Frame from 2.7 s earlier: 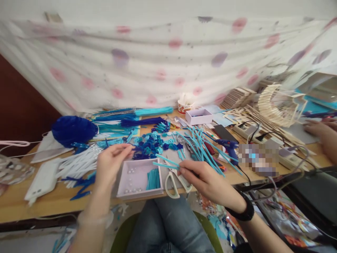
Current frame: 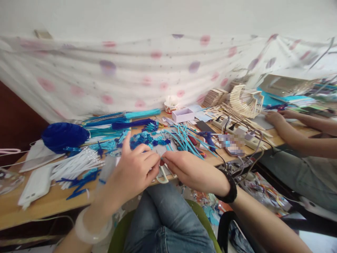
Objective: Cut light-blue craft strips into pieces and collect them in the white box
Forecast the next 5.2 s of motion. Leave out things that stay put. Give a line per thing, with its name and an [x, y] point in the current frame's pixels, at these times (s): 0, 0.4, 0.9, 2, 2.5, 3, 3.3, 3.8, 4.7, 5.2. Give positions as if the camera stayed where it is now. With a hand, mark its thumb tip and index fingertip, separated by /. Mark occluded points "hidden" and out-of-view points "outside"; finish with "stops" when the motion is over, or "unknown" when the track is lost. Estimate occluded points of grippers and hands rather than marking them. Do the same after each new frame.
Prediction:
bunch of light-blue craft strips: hidden [155, 152] [153, 159] [149, 164] [150, 166] [152, 168] [153, 168] [154, 170] [166, 173] [157, 162]
left hand: [159, 161]/[157, 167] [151, 150]/[162, 151] [148, 149]/[158, 150] [144, 151]/[148, 160] [150, 164]/[154, 157] [151, 169]/[159, 168] [153, 171]/[159, 176] [150, 169]/[152, 178] [147, 165]/[150, 170] [147, 161]/[152, 160]
right hand: [166, 162]/[166, 170] [156, 163]/[151, 172] [152, 161]/[146, 167] [151, 171]/[156, 182] [155, 167]/[160, 180] [155, 169]/[162, 183] [154, 172]/[160, 184] [156, 170]/[161, 179] [151, 160]/[151, 171] [151, 157]/[155, 163]

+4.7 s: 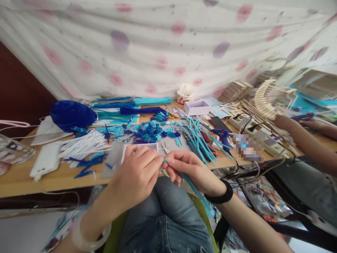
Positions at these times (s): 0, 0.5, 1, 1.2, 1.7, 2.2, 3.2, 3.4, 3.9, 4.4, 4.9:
bunch of light-blue craft strips: [182, 175] [172, 161] [165, 157] [165, 157] [162, 157] [156, 156] [159, 159] [162, 153] [156, 154] [154, 152] [166, 174]
left hand: [160, 162]/[161, 167] [160, 157]/[166, 157] [162, 159]/[175, 153] [163, 156]/[175, 151] [161, 156]/[172, 155] [157, 152]/[164, 163] [154, 143]/[158, 152] [162, 150]/[168, 150] [162, 155]/[162, 157] [162, 155]/[162, 158] [163, 176]/[167, 176]
right hand: [167, 158]/[165, 170] [167, 154]/[169, 160] [166, 158]/[167, 164] [166, 158]/[165, 166] [160, 156]/[157, 168] [155, 156]/[151, 166] [161, 160]/[160, 172] [166, 157]/[163, 169] unknown

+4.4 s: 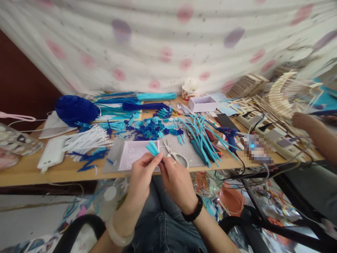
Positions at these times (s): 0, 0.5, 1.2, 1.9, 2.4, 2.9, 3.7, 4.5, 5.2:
bunch of light-blue craft strips: [154, 150] [165, 174] [162, 166] [163, 167] [166, 165] [154, 157] [154, 170] [156, 167] [156, 164]
left hand: [162, 154]/[162, 157] [162, 176]/[166, 176] [161, 166]/[157, 180] [166, 167]/[166, 181] [165, 164]/[172, 170] [158, 155]/[165, 154] [153, 152]/[150, 157] [147, 142]/[149, 156] [143, 146]/[147, 151]
right hand: [159, 163]/[157, 164] [165, 171]/[168, 185] [173, 162]/[165, 164] [175, 164]/[166, 167] [172, 164]/[163, 156] [157, 176]/[155, 150] [155, 175]/[154, 171] [158, 170]/[157, 173] [162, 167]/[160, 169]

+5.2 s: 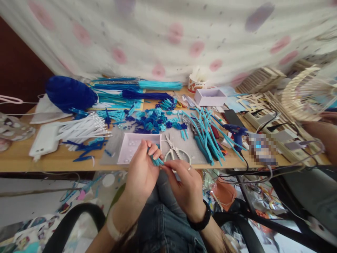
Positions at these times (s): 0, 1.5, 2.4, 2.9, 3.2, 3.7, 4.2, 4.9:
bunch of light-blue craft strips: [158, 162] [163, 184] [166, 159] [168, 147] [168, 145] [166, 148] [167, 154] [171, 159]
left hand: [144, 140]/[150, 147] [168, 156]/[165, 162] [170, 156]/[170, 151] [171, 149]/[169, 145] [168, 147]/[168, 144] [162, 146]/[164, 141] [161, 147]/[166, 143] [162, 154]/[170, 151]
right hand: [164, 166]/[162, 167] [167, 181]/[173, 176] [170, 165]/[161, 155] [176, 151]/[175, 168] [180, 146]/[175, 162] [171, 152]/[168, 158] [173, 154]/[169, 157] [164, 163]/[167, 159]

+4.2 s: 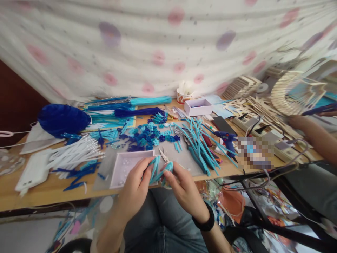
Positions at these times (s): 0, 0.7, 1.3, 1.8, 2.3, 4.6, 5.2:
bunch of light-blue craft strips: [160, 171] [164, 176] [162, 174] [160, 173] [132, 169] [179, 200] [178, 205]
white-handled scissors: [165, 160] [165, 160] [165, 160] [165, 160] [167, 164] [199, 194] [198, 195]
left hand: [153, 165]/[158, 159] [154, 172]/[163, 167] [157, 172]/[160, 161] [157, 170]/[162, 171] [126, 163]/[123, 162] [177, 187]/[175, 195] [177, 194]/[170, 206]
right hand: [164, 171]/[162, 174] [156, 182]/[159, 177] [163, 175]/[166, 178] [167, 174]/[168, 173] [172, 177]/[173, 173] [243, 220]/[177, 186] [243, 207]/[174, 202]

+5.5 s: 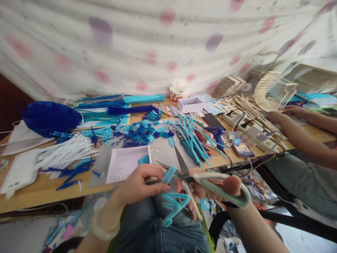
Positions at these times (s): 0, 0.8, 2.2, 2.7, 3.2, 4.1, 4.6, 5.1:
bunch of light-blue craft strips: [173, 197] [165, 190] [157, 188] [167, 203] [167, 202] [152, 193] [145, 160] [148, 169]
white-handled scissors: [192, 180] hidden [180, 180] [185, 185] [193, 180] [205, 169] [207, 163] [212, 160]
left hand: [172, 187]/[170, 194] [164, 179]/[166, 184] [160, 181]/[162, 189] [169, 192]/[162, 203] [169, 191]/[164, 204] [154, 187]/[157, 197] [146, 157]/[139, 168] [151, 166]/[142, 173]

